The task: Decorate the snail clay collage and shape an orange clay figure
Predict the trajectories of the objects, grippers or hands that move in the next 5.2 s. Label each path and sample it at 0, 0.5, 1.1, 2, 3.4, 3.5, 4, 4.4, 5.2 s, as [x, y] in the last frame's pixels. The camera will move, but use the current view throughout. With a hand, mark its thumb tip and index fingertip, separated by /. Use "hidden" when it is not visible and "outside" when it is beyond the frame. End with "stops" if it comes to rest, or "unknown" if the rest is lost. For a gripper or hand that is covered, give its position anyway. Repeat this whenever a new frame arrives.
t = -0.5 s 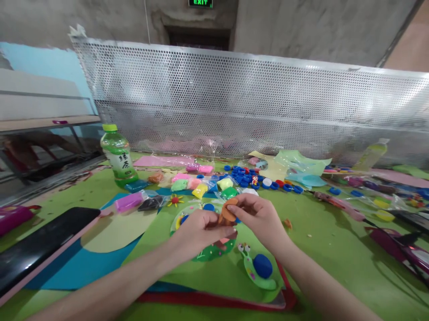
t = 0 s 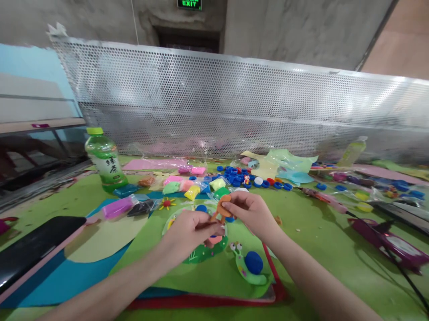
orange clay figure: [223, 209] [223, 211] [281, 192] [275, 215] stops
small orange clay piece: [278, 220] [278, 220] [282, 218] [252, 200] [249, 198] [248, 198] [242, 199] [250, 205] [251, 213]
left hand: [224, 226]/[219, 239] [228, 228]/[221, 234] [275, 222]/[283, 221] [246, 203]/[246, 187] [249, 199]/[248, 196] unknown
right hand: [222, 204]/[224, 208] [222, 204]/[224, 207] [279, 189]/[277, 190] [253, 200]/[252, 205] [265, 189]/[263, 198] [265, 187]/[270, 202] [270, 187]/[273, 198] [276, 196]/[276, 192] [271, 169]/[261, 177]

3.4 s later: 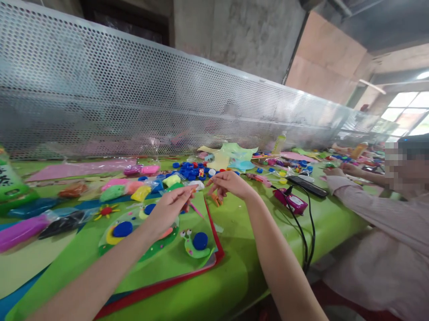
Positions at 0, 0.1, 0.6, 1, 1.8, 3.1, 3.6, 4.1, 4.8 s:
small orange clay piece: [195, 189] [194, 189] [186, 192] [194, 195] [194, 201] hidden [211, 202] hidden hidden
small orange clay piece: hidden hidden [218, 176] hidden hidden hidden hidden hidden [222, 195]
right hand: [209, 180]/[208, 187] [209, 178]/[213, 190] [215, 178]/[218, 186] [224, 184]/[224, 182] [214, 162]/[207, 170] [234, 168]/[215, 152] [237, 166]/[219, 152] [234, 163]/[218, 156] [214, 169]/[206, 159]

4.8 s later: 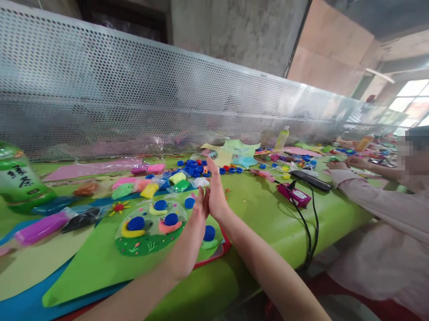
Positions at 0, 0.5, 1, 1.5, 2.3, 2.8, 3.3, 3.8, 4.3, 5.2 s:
orange clay figure: hidden hidden hidden hidden hidden [221, 192] [205, 187] [173, 215] [176, 221] [181, 220]
small orange clay piece: hidden [218, 195] [215, 198] [200, 188] [205, 188] [231, 174] [230, 169] [194, 207] [190, 214] [191, 213]
left hand: [196, 201]/[205, 185] [207, 202]/[201, 187] [213, 202]/[200, 185] [200, 188]/[198, 179] [195, 182]/[199, 178] [223, 170]/[223, 171] [217, 189]/[218, 183] [185, 217]/[185, 201] [187, 222]/[178, 206] [193, 223]/[184, 211]
right hand: [219, 165]/[210, 156] [235, 163]/[218, 158] [230, 161]/[222, 158] [215, 163]/[200, 184] [210, 188]/[205, 195] [229, 172]/[228, 175] [230, 167]/[227, 177] [196, 209]/[187, 206] [197, 214]/[189, 206] [194, 213]/[190, 211]

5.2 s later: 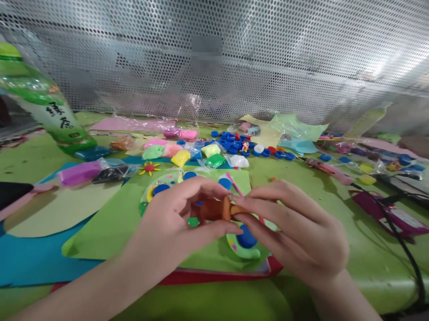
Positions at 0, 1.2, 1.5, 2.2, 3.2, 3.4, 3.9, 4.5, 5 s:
orange clay figure: [217, 210] [218, 210] [227, 213] [214, 209] [191, 169] [194, 169] [207, 235] [212, 233] [207, 230]
small orange clay piece: [238, 210] [241, 212] [244, 214] hidden hidden [221, 175] [247, 269] [248, 258] [242, 257]
left hand: [240, 227]/[226, 202] [236, 226]/[233, 198] [220, 222]/[244, 198] [217, 219]/[246, 192] [201, 178]/[204, 155] [202, 182]/[208, 154] [211, 251]/[238, 224] [214, 253]/[237, 220] [213, 258]/[233, 219]
right hand: [244, 211]/[237, 206] [245, 217]/[244, 215] [248, 214]/[246, 218] [253, 218]/[246, 216] [223, 224]/[219, 228] [222, 224]/[218, 228] [277, 258]/[270, 270] [265, 257]/[279, 262] [266, 268]/[258, 268]

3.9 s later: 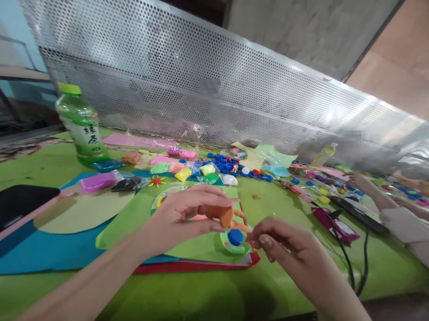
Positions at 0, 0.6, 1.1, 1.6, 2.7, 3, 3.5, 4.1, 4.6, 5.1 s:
orange clay figure: [221, 214] [222, 216] [220, 213] [221, 214] [220, 212] [220, 216] [227, 223] [219, 213] [216, 205] [217, 215]
small orange clay piece: [240, 227] [240, 226] [238, 224] [238, 225] [236, 226] [238, 230] [237, 238] [223, 223] [220, 215] [222, 229]
small orange clay piece: [255, 196] [255, 196] [255, 196] [255, 196] [255, 196] [255, 196] [255, 196] [267, 196] [265, 210] [278, 225]
left hand: [221, 226]/[237, 206] [223, 225]/[236, 206] [224, 225]/[234, 205] [224, 227]/[237, 205] [221, 223]/[234, 201] [221, 229]/[236, 208] [224, 231]/[240, 216] [224, 212]/[225, 205] [221, 205]/[222, 199] [224, 218]/[227, 209]
right hand: [255, 236]/[252, 248] [248, 230]/[254, 227] [248, 231]/[245, 229] [247, 230]/[246, 229] [243, 230]/[240, 222] [250, 234]/[250, 221] [269, 213]/[264, 210] [262, 198]/[260, 196] [261, 207]/[257, 209] [265, 221]/[263, 221]

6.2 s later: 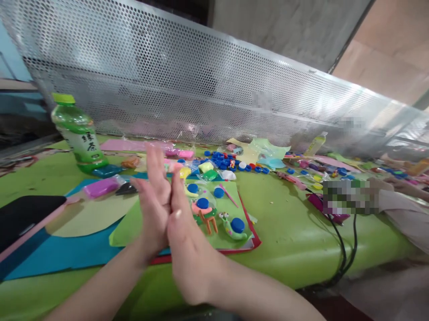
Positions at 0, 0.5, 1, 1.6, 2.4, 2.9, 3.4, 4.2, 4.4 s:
small orange clay piece: [208, 228] [208, 228] [208, 228] [208, 228] [208, 228] [208, 228] [208, 228] [207, 235] [208, 238]
small orange clay piece: hidden hidden [233, 198] [240, 207] [249, 217] [219, 210] [233, 207] [250, 228] [244, 229]
left hand: [135, 178]/[167, 143] [133, 183]/[185, 156] [177, 227]/[236, 196] [107, 186]/[160, 146] [237, 234]/[250, 207] [219, 195]/[223, 201] [217, 192]/[227, 197] [212, 226]/[209, 227] [215, 229]/[212, 223]
right hand: [162, 204]/[161, 170] [180, 218]/[199, 148] [307, 152]/[288, 120] [119, 252]/[160, 194] [316, 175]/[294, 146] [260, 182]/[235, 184] [228, 213]/[224, 217] [245, 232]/[238, 233] [242, 234]/[235, 235]

